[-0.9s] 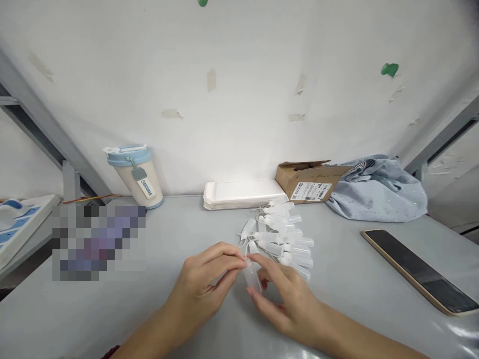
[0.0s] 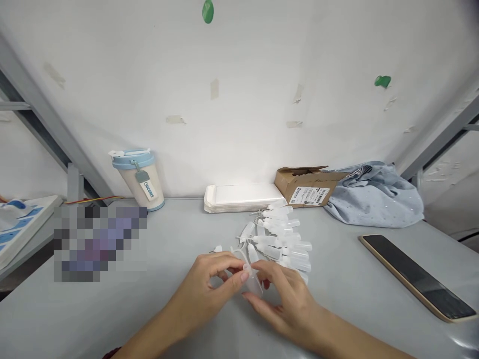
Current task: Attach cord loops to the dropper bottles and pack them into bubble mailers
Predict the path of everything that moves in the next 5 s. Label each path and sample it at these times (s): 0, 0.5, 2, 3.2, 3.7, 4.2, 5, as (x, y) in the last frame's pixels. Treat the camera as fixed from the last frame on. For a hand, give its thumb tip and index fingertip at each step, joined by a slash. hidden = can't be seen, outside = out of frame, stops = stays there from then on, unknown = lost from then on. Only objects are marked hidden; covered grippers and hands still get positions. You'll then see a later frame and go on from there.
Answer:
translucent dropper bottle with cord loop: (253, 280) (253, 270) (256, 268) (255, 264) (258, 268) (258, 267) (257, 273)
small white dropper cap: (217, 249) (218, 248) (243, 268) (244, 263) (245, 269) (246, 267) (250, 276)
left hand: (247, 271)/(254, 280) (219, 249)/(222, 241) (246, 272)/(248, 275) (248, 268)/(249, 281) (247, 264)/(244, 291) (250, 269)/(250, 294) (250, 278)/(245, 295)
right hand: (253, 292)/(254, 269) (254, 283)/(251, 264) (256, 267)/(252, 263) (258, 262)/(252, 265) (259, 271)/(255, 264) (261, 266)/(255, 263) (261, 256)/(260, 275)

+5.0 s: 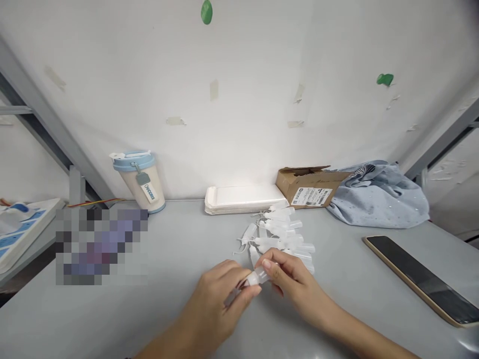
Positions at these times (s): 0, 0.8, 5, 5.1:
translucent dropper bottle with cord loop: (259, 276) (255, 261) (241, 228) (241, 228)
small white dropper cap: (251, 280) (248, 263) hidden hidden
left hand: (252, 281)/(247, 299) (247, 268)/(245, 278) (240, 279)/(235, 300) (270, 332)/(269, 348)
right hand: (263, 259)/(262, 278) (265, 251)/(262, 250) unknown

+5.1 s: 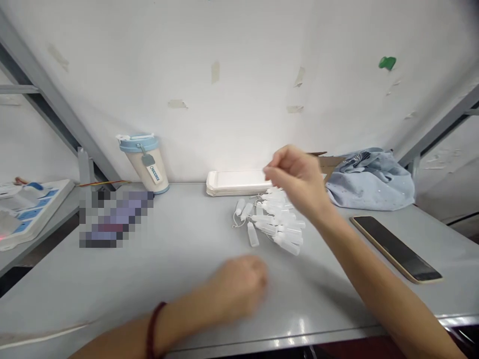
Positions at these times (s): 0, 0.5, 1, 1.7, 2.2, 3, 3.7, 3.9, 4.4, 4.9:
left hand: (262, 286)/(261, 297) (237, 231)/(241, 234) (231, 221)/(235, 223) (233, 221)/(237, 233) (235, 224)/(238, 236) (236, 225)/(238, 238) (239, 231)/(243, 238) (236, 229)/(240, 218) (234, 225)/(239, 225) (236, 230)/(237, 238)
right hand: (271, 168)/(271, 169) (248, 240)/(248, 232) (253, 243)/(247, 241) (249, 241)/(249, 238) (250, 240)/(250, 237) (250, 240)/(250, 239) (251, 238)/(250, 239) (253, 235)/(252, 236) (253, 236)/(251, 237) (254, 242)/(250, 242)

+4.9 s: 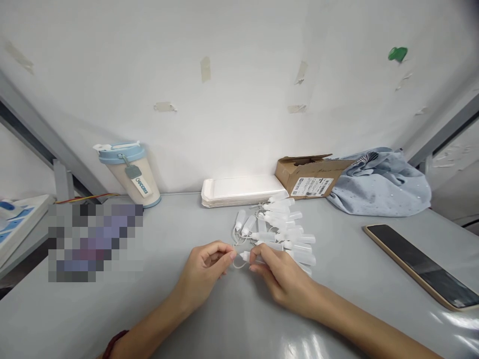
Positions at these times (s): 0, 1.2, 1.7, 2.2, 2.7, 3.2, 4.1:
translucent dropper bottle with cord loop: (254, 258) (253, 258) (224, 219) stops
translucent dropper bottle with cord loop: (249, 225) (249, 225) (247, 228) (247, 225) (269, 218) (258, 240) (254, 243)
left hand: (236, 252)/(237, 262) (240, 261)/(241, 271) (216, 230)/(215, 227) (215, 233)/(215, 227) (221, 239)/(223, 233) (233, 247)/(236, 255) (234, 244)/(241, 255)
right hand: (257, 266)/(253, 267) (258, 259)/(250, 257) (259, 235)/(245, 225) (256, 220)/(246, 227) (276, 222)/(267, 216) (261, 237)/(258, 241) (262, 237)/(256, 243)

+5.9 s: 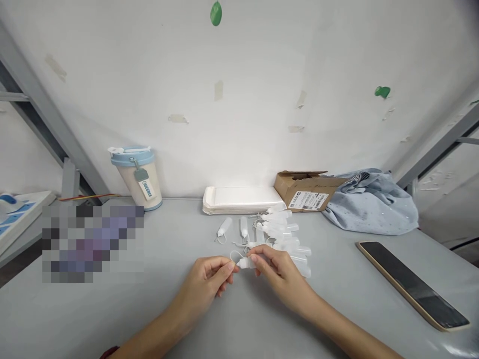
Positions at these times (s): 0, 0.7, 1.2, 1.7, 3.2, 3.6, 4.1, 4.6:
translucent dropper bottle with cord loop: (244, 226) (244, 226) (244, 226) (244, 226) (252, 234) (257, 236) (258, 244) (256, 250)
translucent dropper bottle with cord loop: (248, 262) (254, 258) (256, 258) (255, 259) (201, 227) (205, 227) stops
left hand: (237, 262)/(238, 281) (242, 268)/(242, 276) (243, 268)/(242, 282) (244, 268)/(243, 280) (216, 238)/(213, 246) (239, 260)/(240, 251) (234, 255)/(235, 272) (231, 246)/(240, 261)
right hand: (253, 255)/(248, 266) (258, 249)/(255, 262) (261, 247)/(257, 260) (259, 250)/(256, 258) (257, 233)/(250, 228) (261, 244)/(256, 234) (260, 238)/(259, 246) (258, 240)/(272, 262)

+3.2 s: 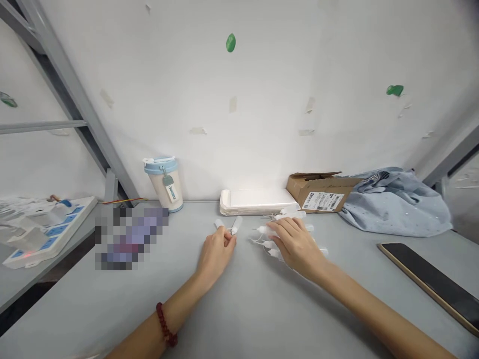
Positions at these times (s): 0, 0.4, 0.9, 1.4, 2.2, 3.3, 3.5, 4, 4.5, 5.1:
translucent dropper bottle with cord loop: (267, 230) (270, 233) (272, 241) (270, 246) (267, 248) (266, 249) (265, 252) (271, 244) (267, 259) (230, 212)
left hand: (233, 236)/(230, 244) (256, 255)/(256, 248) (251, 251)/(252, 267) (248, 242)/(257, 257) (248, 241)/(257, 255) (251, 244)/(258, 256) (254, 246)/(258, 262) (253, 248)/(255, 250) (253, 264)/(253, 273) (225, 229)/(222, 236)
right hand: (272, 231)/(265, 226) (276, 240)/(272, 231) (275, 235)/(274, 244) (274, 236)/(288, 257) (272, 239)/(280, 262) (271, 241)/(268, 255) (271, 242)/(269, 258) (276, 231)/(284, 254) (272, 240)/(268, 260) (274, 250)/(266, 239)

